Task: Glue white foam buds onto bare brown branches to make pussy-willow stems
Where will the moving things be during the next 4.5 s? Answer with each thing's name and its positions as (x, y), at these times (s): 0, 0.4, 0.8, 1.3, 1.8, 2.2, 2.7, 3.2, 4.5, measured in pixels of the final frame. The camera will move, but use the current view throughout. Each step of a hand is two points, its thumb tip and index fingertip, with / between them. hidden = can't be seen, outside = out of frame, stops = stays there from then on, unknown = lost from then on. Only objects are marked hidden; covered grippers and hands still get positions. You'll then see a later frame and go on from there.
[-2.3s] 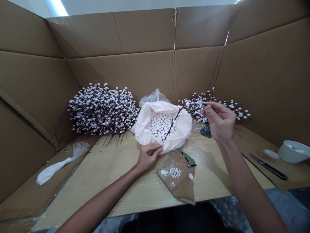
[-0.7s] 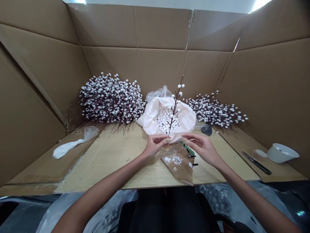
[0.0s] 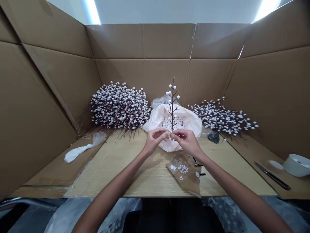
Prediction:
brown branch with white buds: (172, 110) (176, 95) (172, 70) (180, 68) (183, 68) (184, 63) (187, 65) (191, 67) (187, 70)
left hand: (171, 135)/(170, 133) (176, 116)/(173, 114) (176, 93)/(174, 89) (179, 97)/(177, 94) (183, 99)/(179, 95) (184, 98)/(180, 95) (186, 101)/(181, 98) (188, 101)/(182, 99) (188, 97)/(183, 95)
right hand: (171, 135)/(169, 138) (170, 124)/(170, 128) (173, 130)/(170, 131) (171, 127)/(171, 125) (196, 94)/(193, 94) (199, 91)/(196, 89) (196, 89)/(195, 93) (196, 89)/(195, 95) (191, 91)/(189, 95)

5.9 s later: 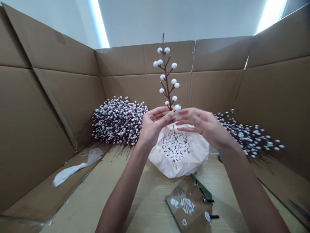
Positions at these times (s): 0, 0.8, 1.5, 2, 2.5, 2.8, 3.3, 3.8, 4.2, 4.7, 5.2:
brown branch with white buds: (168, 86) (158, 98) (151, 105) (160, 110) (164, 112) (166, 115) (174, 114) (181, 119) (180, 119) stops
white foam bud: (177, 107) (154, 119) (149, 125) (156, 128) (154, 133) hidden hidden hidden hidden hidden hidden
left hand: (177, 115)/(172, 110) (159, 108)/(155, 98) (157, 107)/(150, 104) (165, 112)/(157, 110) (170, 117)/(162, 112) (174, 120)/(166, 114) (182, 120)/(173, 115) (189, 126)/(179, 121) (188, 127)/(177, 119) (188, 127)/(175, 120) (185, 126)/(170, 116)
right hand: (187, 117)/(177, 116) (157, 144)/(161, 148) (155, 150)/(158, 154) (170, 149)/(167, 149) (168, 147)/(170, 146) (178, 130)/(179, 128) (196, 116)/(192, 114) (196, 109)/(195, 114) (195, 112)/(193, 114) (190, 116)/(188, 116) (191, 115)/(187, 114)

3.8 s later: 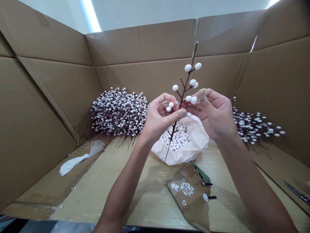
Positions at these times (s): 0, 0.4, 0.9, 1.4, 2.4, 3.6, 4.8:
brown branch with white buds: (180, 106) (178, 107) (178, 109) (176, 108) (174, 109) (171, 104) (154, 112)
white foam bud: (194, 100) (191, 103) (187, 106) (187, 104) (183, 106) (180, 99) (158, 103)
left hand: (189, 113)/(177, 109) (187, 114)/(176, 107) (187, 114)/(174, 107) (184, 113)/(168, 104) (183, 114)/(163, 102) (179, 108)/(158, 100) (146, 91)/(139, 88)
right hand: (196, 95)/(195, 100) (194, 98)/(192, 101) (189, 102)/(187, 103) (191, 101)/(186, 101) (184, 103)/(183, 103) (195, 96)/(181, 100) (162, 143)/(166, 146)

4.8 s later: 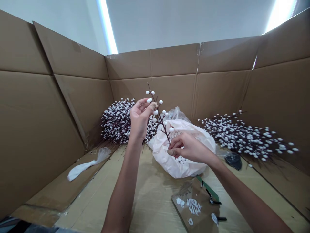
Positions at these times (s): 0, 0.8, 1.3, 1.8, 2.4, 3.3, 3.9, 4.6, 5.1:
brown branch with white buds: (162, 122) (162, 125) (168, 128) (170, 131) (170, 130) (169, 129) (175, 134) (180, 134) (177, 133)
white foam bud: hidden (172, 138) (174, 147) (175, 150) (176, 152) (174, 152) hidden hidden hidden
white foam bud: (166, 115) (169, 120) (176, 127) (179, 132) (179, 131) (178, 131) hidden hidden hidden
white foam bud: hidden hidden hidden hidden hidden hidden (197, 115) (195, 116) (191, 118)
left hand: (157, 104)/(151, 101) (159, 107)/(154, 103) (167, 111)/(165, 105) (171, 113)/(169, 108) (171, 112)/(169, 106) (171, 112)/(169, 106) (182, 120)/(180, 114) (191, 124)/(185, 117) (190, 123)/(184, 113)
right hand: (169, 152)/(172, 156) (180, 140)/(181, 143) (178, 148)/(174, 148) (177, 134)/(180, 130) (176, 137)/(176, 136) (176, 141)/(176, 139) (199, 115)/(196, 110) (198, 115)/(197, 116) (191, 117)/(191, 116)

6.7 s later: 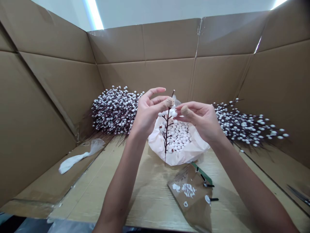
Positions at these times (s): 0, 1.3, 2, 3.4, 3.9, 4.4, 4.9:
brown branch with white buds: (167, 127) (159, 127) (170, 129) (170, 133) (167, 137) (162, 138) (163, 139)
white foam bud: hidden (181, 109) (200, 95) (198, 100) (199, 102) (196, 103) (195, 105)
left hand: (172, 103)/(165, 91) (171, 105)/(165, 93) (187, 109)/(176, 97) (196, 110)/(174, 99) (195, 112)/(178, 95) (191, 112)/(176, 95) (190, 113)/(174, 100)
right hand: (182, 109)/(178, 110) (182, 108)/(177, 108) (204, 93)/(201, 97) (203, 95)/(196, 96) (205, 96)/(196, 100) (199, 100)/(194, 101) (198, 102)/(194, 102)

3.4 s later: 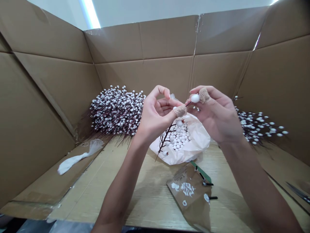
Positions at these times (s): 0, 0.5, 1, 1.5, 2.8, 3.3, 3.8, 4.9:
brown branch with white buds: (167, 133) (164, 137) (159, 138) (160, 139) (171, 137) (170, 133) (174, 131) (174, 122)
white foam bud: hidden hidden hidden hidden hidden (174, 112) (179, 108) (187, 102)
white foam bud: (195, 98) (195, 100) (193, 102) (192, 103) (186, 98) (172, 90) (175, 86) (194, 76)
left hand: (193, 109)/(171, 98) (192, 111)/(174, 94) (188, 111)/(172, 94) (187, 112)/(171, 99) (184, 105)/(160, 97) (171, 98)/(149, 98) (176, 98)/(157, 95) (188, 107)/(184, 100)
right hand: (200, 94)/(193, 94) (201, 94)/(192, 99) (196, 98)/(191, 100) (194, 101)/(191, 101) (200, 91)/(188, 94) (178, 112)/(173, 111) (182, 108)/(179, 108) (190, 102)/(187, 100)

